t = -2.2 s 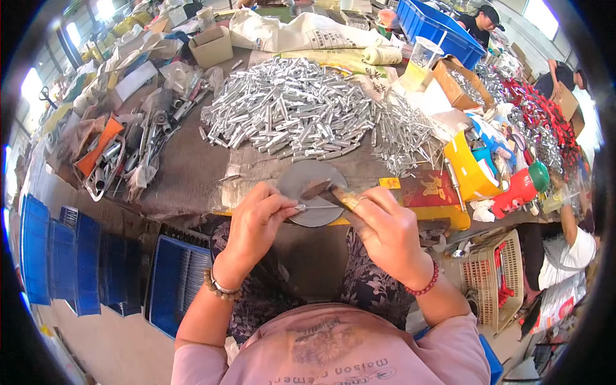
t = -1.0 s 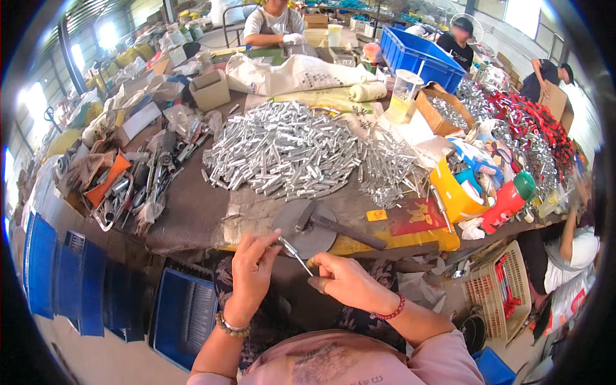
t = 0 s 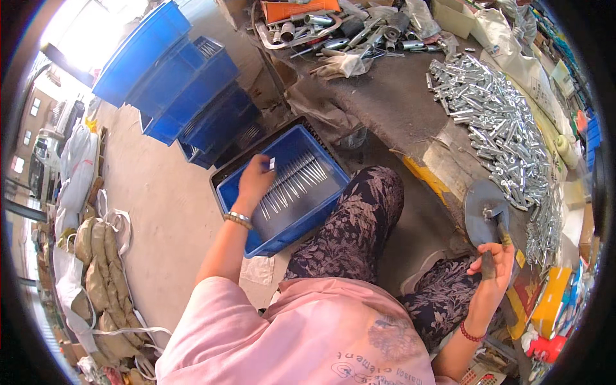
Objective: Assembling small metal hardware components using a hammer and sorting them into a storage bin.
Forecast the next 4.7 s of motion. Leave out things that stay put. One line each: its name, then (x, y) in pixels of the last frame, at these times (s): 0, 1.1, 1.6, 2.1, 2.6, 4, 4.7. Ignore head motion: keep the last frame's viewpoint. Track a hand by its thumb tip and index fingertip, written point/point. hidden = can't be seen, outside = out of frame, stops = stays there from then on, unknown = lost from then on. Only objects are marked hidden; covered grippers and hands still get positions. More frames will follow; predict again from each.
silver metal socket: hidden hidden hidden (458, 148) (470, 197) (461, 205) (458, 205)
left hand: (272, 173)/(265, 159) (287, 137)/(283, 135) (485, 172)/(479, 163) (454, 142)/(452, 136) (467, 200)/(477, 197) (454, 201)/(461, 197) (452, 201)/(456, 198)
right hand: (489, 252)/(500, 233) (475, 250)/(482, 232) (475, 267)/(482, 251) (497, 282)/(506, 267) (539, 258)/(546, 250) (491, 220)/(503, 212) (483, 240)/(487, 239)

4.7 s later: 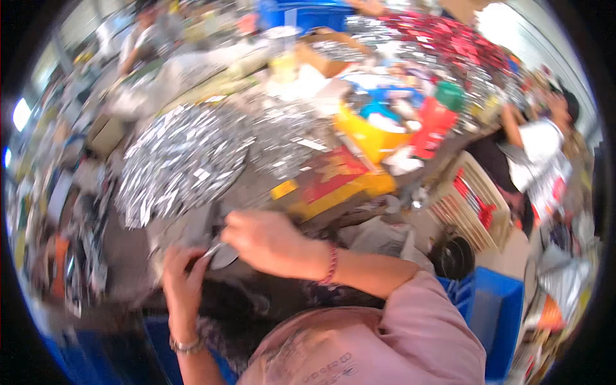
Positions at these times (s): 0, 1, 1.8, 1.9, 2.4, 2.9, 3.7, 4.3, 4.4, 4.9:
hammer: (217, 219) (217, 219) (217, 219) (217, 219) (217, 219) (217, 219) (217, 219) (217, 219) (217, 219) (230, 237)
silver metal socket: (209, 253) (216, 248) (221, 248) (217, 251) (211, 248) hidden hidden (221, 245) (223, 244) (218, 247)
thin metal rod: hidden (225, 244) (246, 236) (237, 242) (228, 241) hidden hidden (240, 236) (242, 235) (229, 245)
left hand: (203, 259)/(201, 255) (211, 255)/(208, 247) (216, 256)/(211, 250) (212, 257)/(208, 252) (206, 256)/(203, 251) (204, 257)/(201, 256) (206, 254)/(204, 249) (216, 252)/(212, 246) stops
right hand: (240, 244)/(238, 242) (243, 240)/(237, 238) (302, 173)/(301, 170) (295, 178)/(297, 176) (240, 219)/(237, 215) (214, 249)/(198, 229) (211, 254)/(198, 237) (259, 219)/(249, 209) (258, 217)/(246, 204) (260, 244)/(233, 236)

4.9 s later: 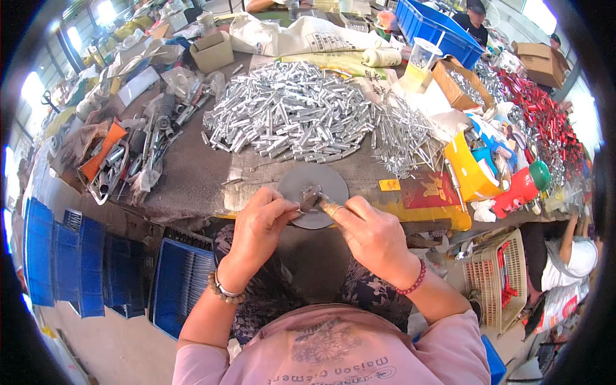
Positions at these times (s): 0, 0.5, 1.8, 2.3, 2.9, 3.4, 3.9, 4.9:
hammer: (327, 205) (347, 188) stops
silver metal socket: (299, 210) (302, 212) (308, 214) (307, 219) (284, 215) (251, 219) hidden hidden
thin metal rod: (312, 212) (322, 213) (320, 239) (318, 245) (298, 241) (271, 255) hidden hidden
left hand: (293, 215)/(294, 207) (295, 216)/(294, 208) (303, 228)/(289, 202) (301, 231)/(288, 204) (273, 231)/(261, 203) (256, 236)/(236, 212) (178, 315)/(174, 312) (167, 211)/(165, 206)
right hand: (347, 224)/(328, 205) (347, 217)/(339, 203) (322, 257)/(320, 248) (324, 263)/(318, 253) (306, 263)/(301, 246) (306, 257)/(298, 239) (353, 201)/(349, 189) (334, 221)/(325, 211)

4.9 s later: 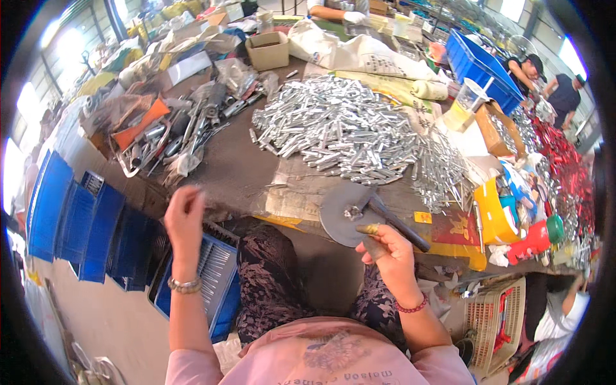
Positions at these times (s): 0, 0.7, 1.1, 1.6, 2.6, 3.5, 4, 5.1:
silver metal socket: hidden (327, 172) (330, 215) (333, 222) (336, 220) (337, 223) (332, 223) (341, 225)
thin metal rod: hidden hidden hidden (364, 228) (353, 224) (352, 225) (358, 226) hidden
left hand: (200, 197)/(199, 192) (329, 169)/(329, 156) (325, 218)/(328, 209) (327, 225)/(328, 217) (327, 224)/(331, 214) (330, 223)/(335, 215) (325, 225)/(329, 216) (331, 229)/(335, 222)
right hand: (366, 241)/(359, 230) (458, 211)/(461, 202) (455, 203)/(455, 201) (379, 236)/(381, 232) (370, 235)/(372, 231) (367, 233)/(368, 231) (452, 213)/(451, 207) (349, 218)/(349, 195)

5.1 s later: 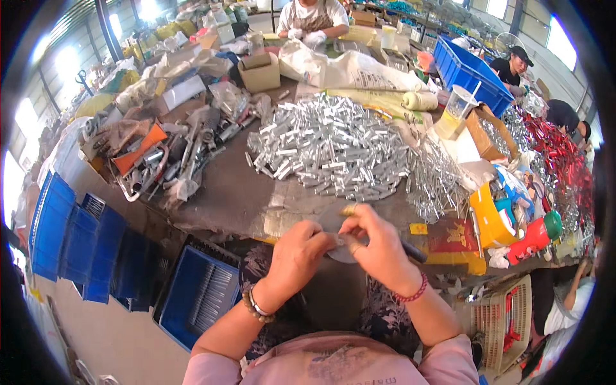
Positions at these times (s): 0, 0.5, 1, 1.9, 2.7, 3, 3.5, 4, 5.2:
hammer: (408, 249) (408, 249) (408, 249) (363, 242) (372, 227) (379, 226) stops
silver metal socket: (337, 242) (335, 239) (333, 239) (330, 238) (335, 238) (337, 241) (333, 241) (313, 245) hidden
thin metal rod: hidden hidden hidden (341, 241) (356, 238) (358, 245) (345, 265) (324, 274) hidden
left hand: (327, 246)/(332, 239) (328, 244)/(331, 234) (328, 243)/(331, 235) (325, 242)/(328, 233) (326, 243)/(329, 233) (330, 246)/(332, 236) (322, 251)/(317, 226) (313, 260)/(297, 236) (185, 332)/(184, 331)
right hand: (344, 235)/(343, 213) (348, 237)/(343, 211) (337, 241)/(329, 221) (375, 263)/(360, 243) (379, 238)/(375, 214) (375, 252)/(375, 242) (349, 281)/(351, 275) (330, 291)/(329, 280) (374, 247)/(373, 237)

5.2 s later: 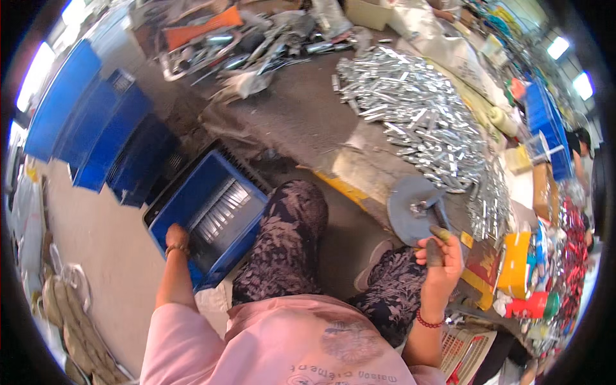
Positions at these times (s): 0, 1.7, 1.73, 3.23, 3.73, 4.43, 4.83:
silver metal socket: hidden (392, 198) (394, 199) (389, 202) (392, 206) (393, 213) (392, 211)
thin metal rod: hidden hidden hidden (450, 222) (410, 222) (407, 220) (412, 224)
left hand: (172, 243)/(172, 241) (392, 201)/(394, 191) (393, 204)/(394, 196) (383, 205)/(387, 199) (387, 210)/(393, 199) (384, 211)/(390, 204) (384, 209)/(390, 204)
right hand: (426, 237)/(426, 226) (478, 226)/(483, 224) (479, 230)/(484, 226) (455, 239)/(456, 230) (422, 236)/(421, 233) (417, 229)/(415, 228) (471, 241)/(475, 236)

